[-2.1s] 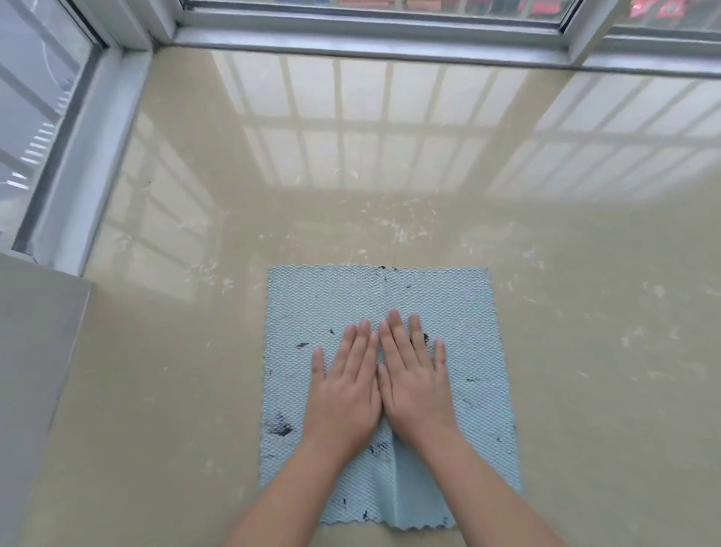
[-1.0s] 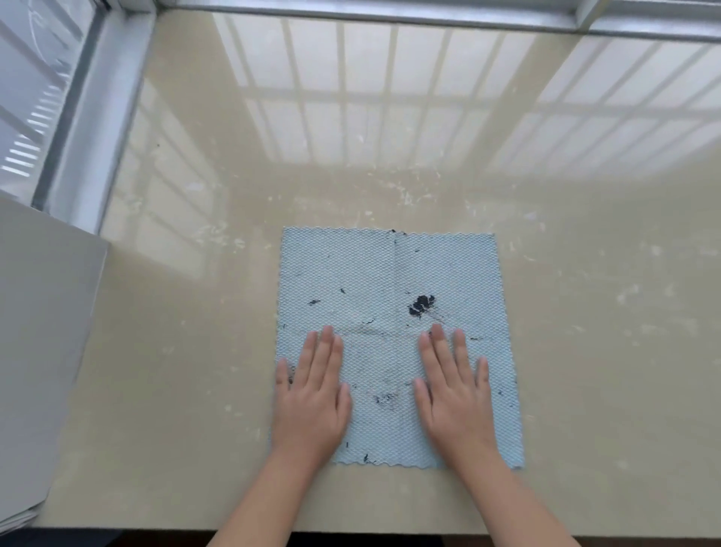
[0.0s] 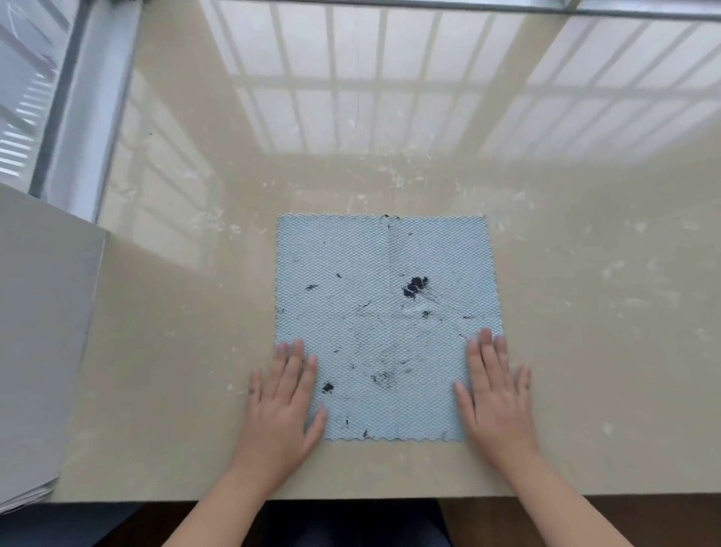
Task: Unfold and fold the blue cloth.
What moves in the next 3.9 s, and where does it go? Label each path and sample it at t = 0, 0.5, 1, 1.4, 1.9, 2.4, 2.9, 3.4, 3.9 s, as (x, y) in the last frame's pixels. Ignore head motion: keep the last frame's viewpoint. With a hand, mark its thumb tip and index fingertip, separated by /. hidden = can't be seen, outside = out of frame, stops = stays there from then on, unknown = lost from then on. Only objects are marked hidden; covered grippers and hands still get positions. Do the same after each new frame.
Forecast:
light blue cloth: (389, 323) (389, 323) (389, 315) (387, 359) (382, 343) (378, 328) stops
left hand: (329, 402)/(314, 352) (362, 408)/(371, 410) (322, 415)/(333, 398) (308, 412)/(289, 410) (286, 339)/(281, 334) (283, 282)/(273, 299) (277, 276)/(266, 292) (273, 274)/(265, 289) (348, 329)/(351, 306)
right hand: (457, 376)/(470, 334) (419, 417)/(409, 416) (475, 419)/(460, 391) (501, 415)/(507, 414) (482, 318)/(491, 321) (466, 277)/(476, 291) (473, 277)/(480, 283) (479, 268)/(488, 279) (400, 318)/(405, 284)

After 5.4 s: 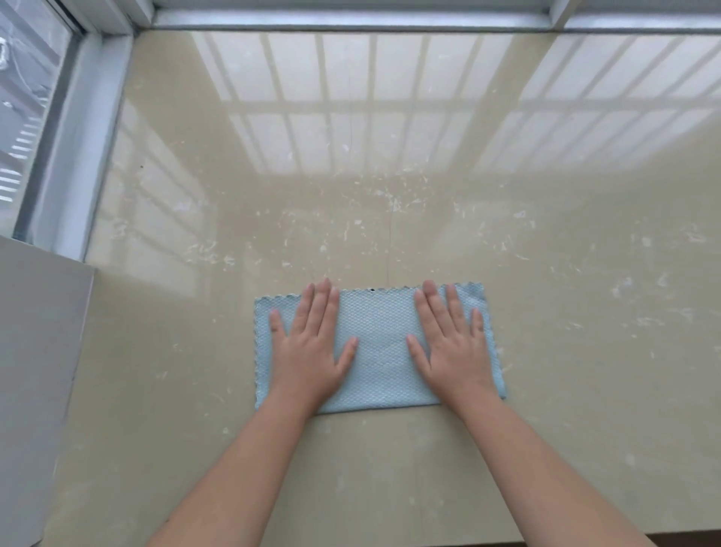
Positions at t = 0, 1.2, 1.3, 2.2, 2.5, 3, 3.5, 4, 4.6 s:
left hand: (351, 335)/(330, 290) (325, 368)/(329, 338) (339, 363)/(342, 340) (360, 300)/(368, 282) (356, 286)/(356, 254) (353, 285)/(339, 248) (368, 323)/(360, 287) (370, 366)/(367, 327) (352, 388)/(343, 340)
right hand: (410, 332)/(421, 288) (447, 348)/(452, 313) (424, 352)/(416, 326) (401, 324)/(395, 314) (364, 278)/(367, 244) (414, 276)/(427, 242) (392, 319)/(400, 281) (388, 366)/(398, 313) (419, 374)/(433, 324)

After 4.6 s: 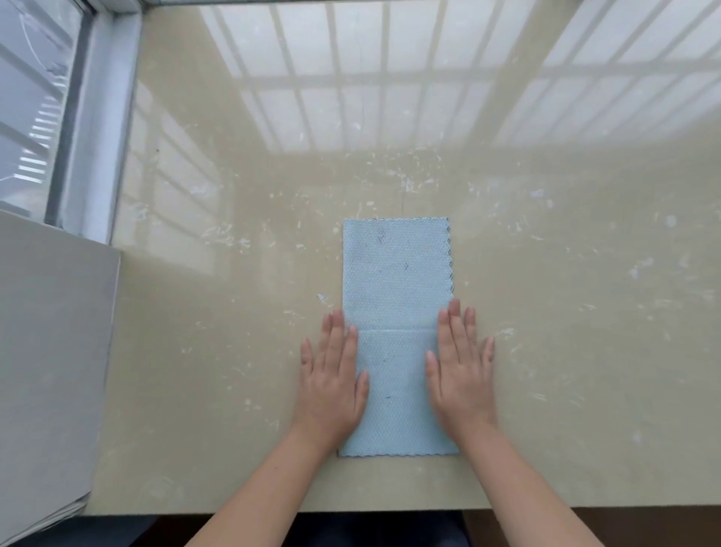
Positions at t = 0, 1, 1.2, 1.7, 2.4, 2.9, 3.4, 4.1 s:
light blue cloth: (398, 333) (400, 336) (400, 335) (399, 334) (401, 331) (402, 335) (399, 362) (398, 312)
left hand: (364, 365)/(355, 319) (340, 402)/(325, 393) (357, 410)/(329, 412) (366, 414)/(349, 423) (397, 422)/(405, 407) (349, 429)/(354, 384) (353, 462)/(363, 452) (350, 294)/(358, 302)
right hand: (429, 352)/(444, 305) (457, 380)/(461, 358) (436, 417)/(461, 417) (429, 426)/(458, 422) (447, 409)/(451, 420) (475, 428)/(452, 415) (466, 469)/(457, 459) (452, 291)/(455, 299)

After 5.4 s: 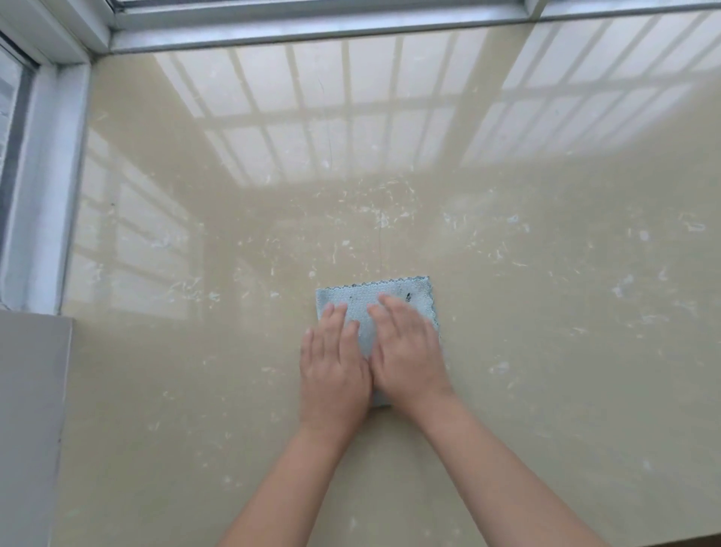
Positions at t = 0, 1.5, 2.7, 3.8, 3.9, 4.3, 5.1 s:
light blue cloth: (375, 336) (383, 343) (382, 352) (372, 296) (376, 317) (379, 347) (379, 344)
left hand: (350, 346)/(353, 318) (361, 351)/(350, 306) (345, 306)/(330, 286) (346, 337)/(350, 320) (340, 376)/(346, 358) (326, 339)/(328, 335) (330, 322)/(307, 282)
right hand: (379, 323)/(374, 302) (416, 327)/(427, 289) (402, 300)/(403, 271) (446, 372)/(424, 339) (437, 388)/(419, 354) (405, 309)/(406, 307) (407, 301)/(413, 253)

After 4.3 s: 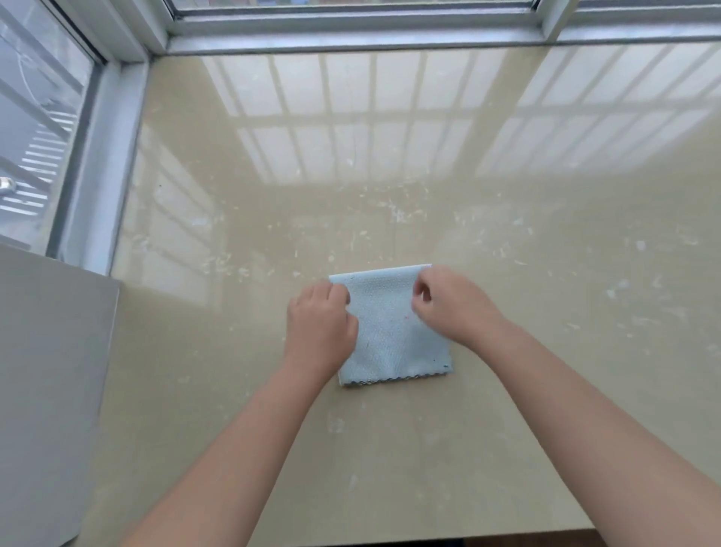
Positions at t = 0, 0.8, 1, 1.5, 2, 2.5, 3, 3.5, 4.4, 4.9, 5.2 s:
light blue cloth: (388, 325) (388, 324) (385, 325) (385, 326) (384, 324) (387, 326) (384, 329) (388, 329) (392, 352) (451, 201) hidden
left hand: (342, 312)/(343, 311) (345, 301)/(326, 265) (354, 307)/(340, 269) (356, 339)/(342, 301) (378, 341)/(372, 306) (355, 343)/(341, 299) (372, 305)/(356, 265) (346, 287)/(331, 263) (359, 322)/(364, 322) (367, 98)/(383, 87) unknown
right hand: (414, 293)/(415, 291) (415, 286)/(424, 245) (405, 286)/(419, 251) (411, 316)/(419, 281) (388, 337)/(389, 304) (424, 329)/(440, 294) (382, 307)/(388, 281) (418, 275)/(422, 250) (442, 325)/(451, 322) (538, 155)/(526, 158) unknown

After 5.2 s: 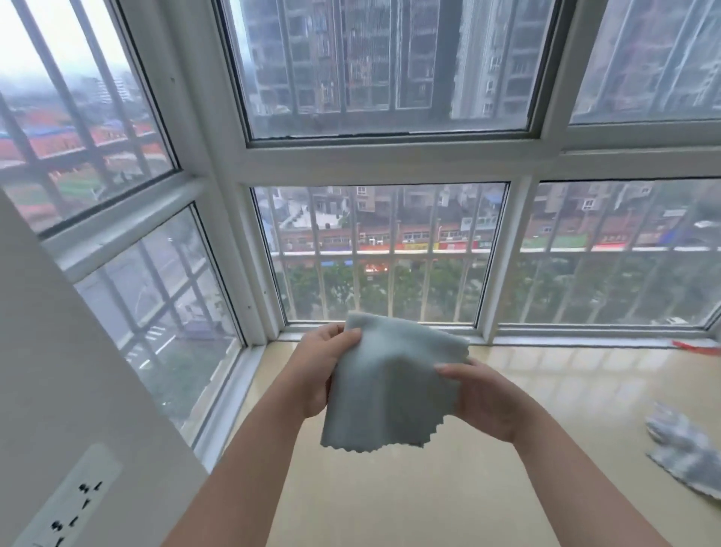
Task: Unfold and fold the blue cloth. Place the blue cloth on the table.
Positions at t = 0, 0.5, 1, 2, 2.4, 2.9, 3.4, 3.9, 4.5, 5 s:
light blue cloth: (392, 382) (402, 305) (447, 257) hidden hidden hidden hidden hidden hidden hidden
left hand: (361, 334)/(369, 336) (344, 258)/(364, 268) (316, 223)/(381, 206) unknown
right hand: (431, 372)/(407, 362) (448, 274)/(422, 279) (625, 202)/(522, 204) unknown

